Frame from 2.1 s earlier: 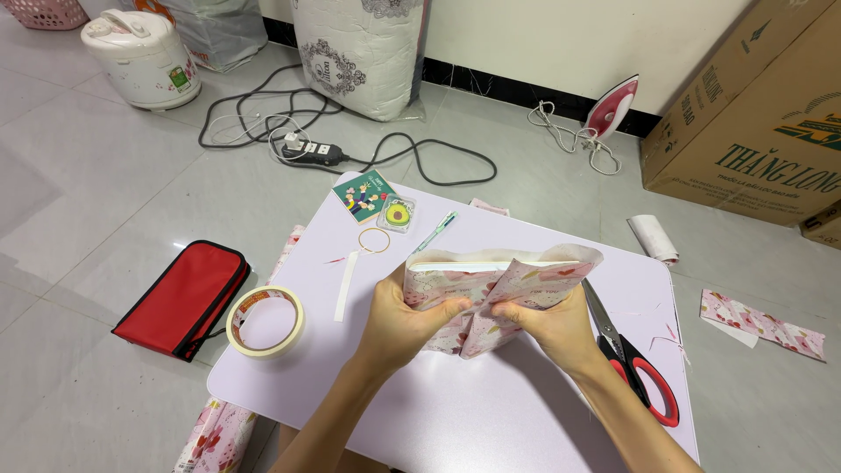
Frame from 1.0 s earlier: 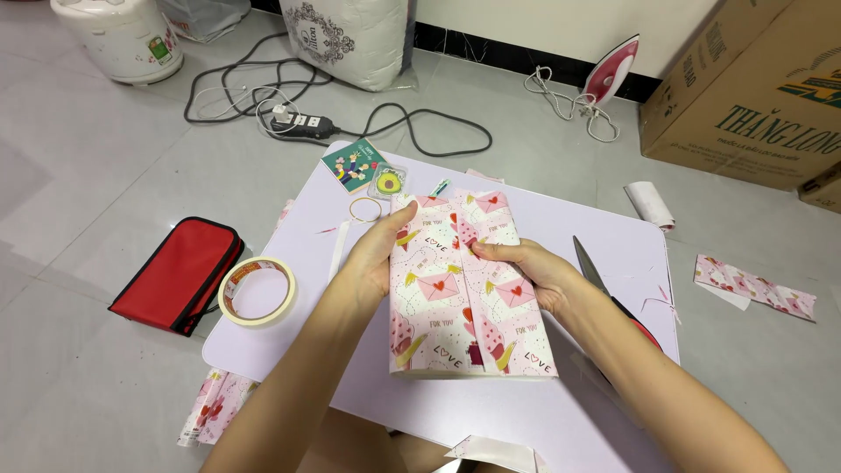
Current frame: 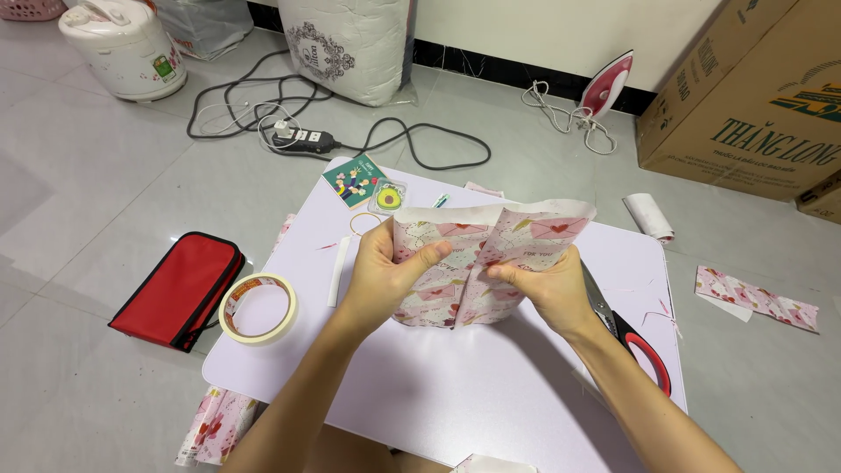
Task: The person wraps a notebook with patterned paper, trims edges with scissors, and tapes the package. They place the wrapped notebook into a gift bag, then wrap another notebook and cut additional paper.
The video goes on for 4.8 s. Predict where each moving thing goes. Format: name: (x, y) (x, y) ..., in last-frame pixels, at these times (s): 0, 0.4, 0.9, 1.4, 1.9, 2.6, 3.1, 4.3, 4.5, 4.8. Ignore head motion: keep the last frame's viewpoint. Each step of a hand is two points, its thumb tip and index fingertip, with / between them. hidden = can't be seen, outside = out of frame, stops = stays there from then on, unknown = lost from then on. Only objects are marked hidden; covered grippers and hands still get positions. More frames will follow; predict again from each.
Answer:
small folded pink wrapping paper: (476, 265) (477, 266) (474, 263) (473, 323) (463, 302) (441, 330) (448, 382) (59, 428) (56, 448) (56, 448)
whale-print spiral notebook: (463, 265) (461, 262) (467, 269) (472, 330) (464, 322) (468, 334) (480, 369) (517, 314) (525, 309) (529, 303)
large curled pink wrapping paper sheet: (214, 424) (214, 424) (214, 424) (214, 424) (214, 424) (214, 424) (214, 424) (214, 424) (214, 424) (182, 311)
left hand: (445, 249)/(444, 232) (448, 247)/(450, 229) (447, 222)/(447, 211) (431, 270)/(413, 255) (445, 311)/(446, 277) (414, 323)/(391, 281) (400, 335)/(384, 304) (108, 445)/outside (188, 410)/(169, 403) (239, 383)/(220, 366)
right hand: (493, 273)/(494, 252) (492, 273)/(495, 242) (495, 252)/(493, 241) (504, 282)/(513, 260) (459, 332)/(460, 287) (535, 338)/(530, 309) (494, 321)/(480, 317) (566, 292)/(562, 302) (575, 291)/(582, 299) (571, 298)/(594, 291)

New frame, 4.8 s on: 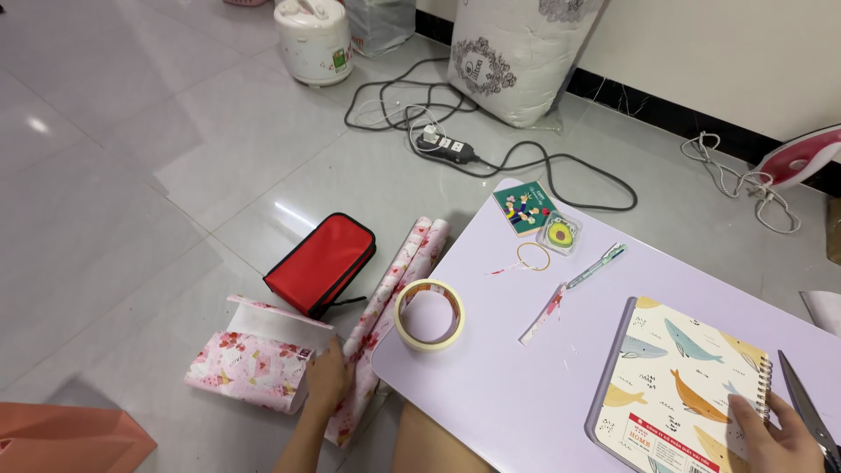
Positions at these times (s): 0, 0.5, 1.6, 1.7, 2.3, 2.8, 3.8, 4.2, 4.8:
whale-print spiral notebook: (683, 392) (681, 382) (828, 461) stops
large curled pink wrapping paper sheet: (381, 300) (352, 315) (676, 391) (668, 394) (670, 403) (770, 442) (696, 436) (651, 367) (663, 354)
left hand: (350, 363)/(337, 341) (234, 283)/(252, 253) (430, 330)/(418, 290) (477, 351)/(441, 290) (440, 299)/(429, 292) (490, 332)/(478, 300) (479, 310)/(467, 281) (461, 288)/(462, 250) (372, 254)/(367, 235)
right hand: (739, 403)/(770, 405) (705, 391)/(743, 361) (664, 357)/(649, 364) (662, 368)/(650, 378) (665, 355)/(695, 323) (485, 294)/(484, 308) (533, 282)/(522, 285) (827, 299)/(782, 282) outside

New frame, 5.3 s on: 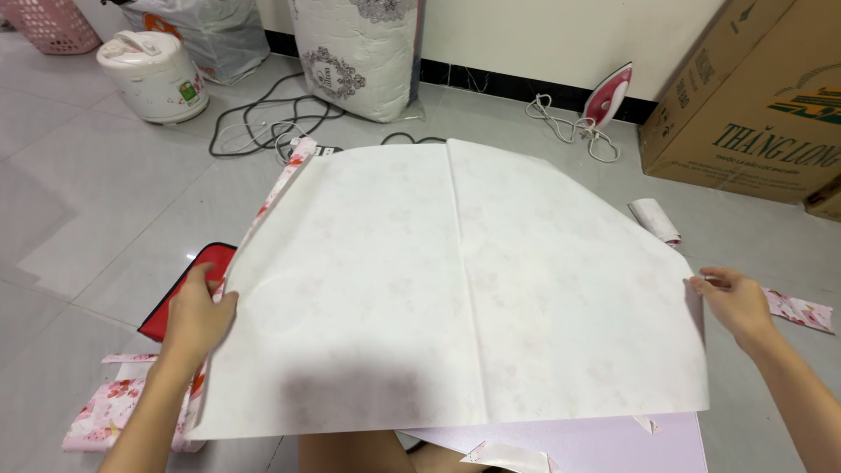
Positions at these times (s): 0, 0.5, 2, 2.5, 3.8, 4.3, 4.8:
large curled pink wrapping paper sheet: (465, 286) (444, 279) (434, 287) stops
red and black scissors: hidden hidden outside (596, 470) (570, 412) (570, 416) (563, 402)
left hand: (234, 294)/(209, 262) (449, 420)/(468, 351) (478, 355)/(496, 331) (488, 352)/(502, 332) (489, 353)/(498, 339) (490, 355)/(501, 338) (492, 360)/(507, 340)
right hand: (693, 279)/(703, 273) (658, 420)/(650, 403) outside outside (576, 430)/(573, 435) (575, 433)/(565, 428) (570, 427)/(551, 413)

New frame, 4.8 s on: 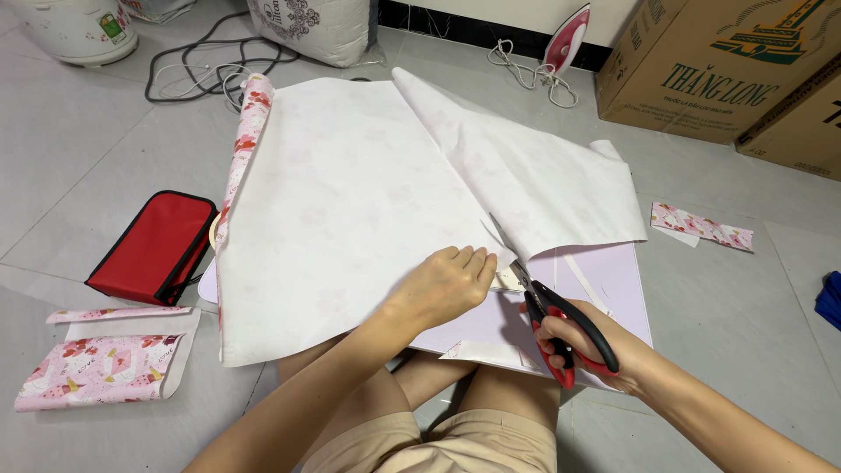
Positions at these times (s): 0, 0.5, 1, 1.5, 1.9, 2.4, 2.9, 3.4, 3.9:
large curled pink wrapping paper sheet: (415, 208) (415, 205) (418, 211) (416, 212) (414, 212) (413, 215) (410, 218) (406, 219) (403, 221)
red and black scissors: (536, 293) (533, 292) (526, 276) (520, 266) (514, 257) (509, 245) (499, 231) (493, 228) (486, 226)
right hand: (540, 326)/(522, 319) (531, 320)/(522, 323) (525, 305)/(510, 304) (517, 292)/(517, 305) (512, 283)/(516, 299) (509, 272)/(510, 287) (508, 266)/(500, 262) (508, 257)/(500, 258) (493, 231)/(481, 238)

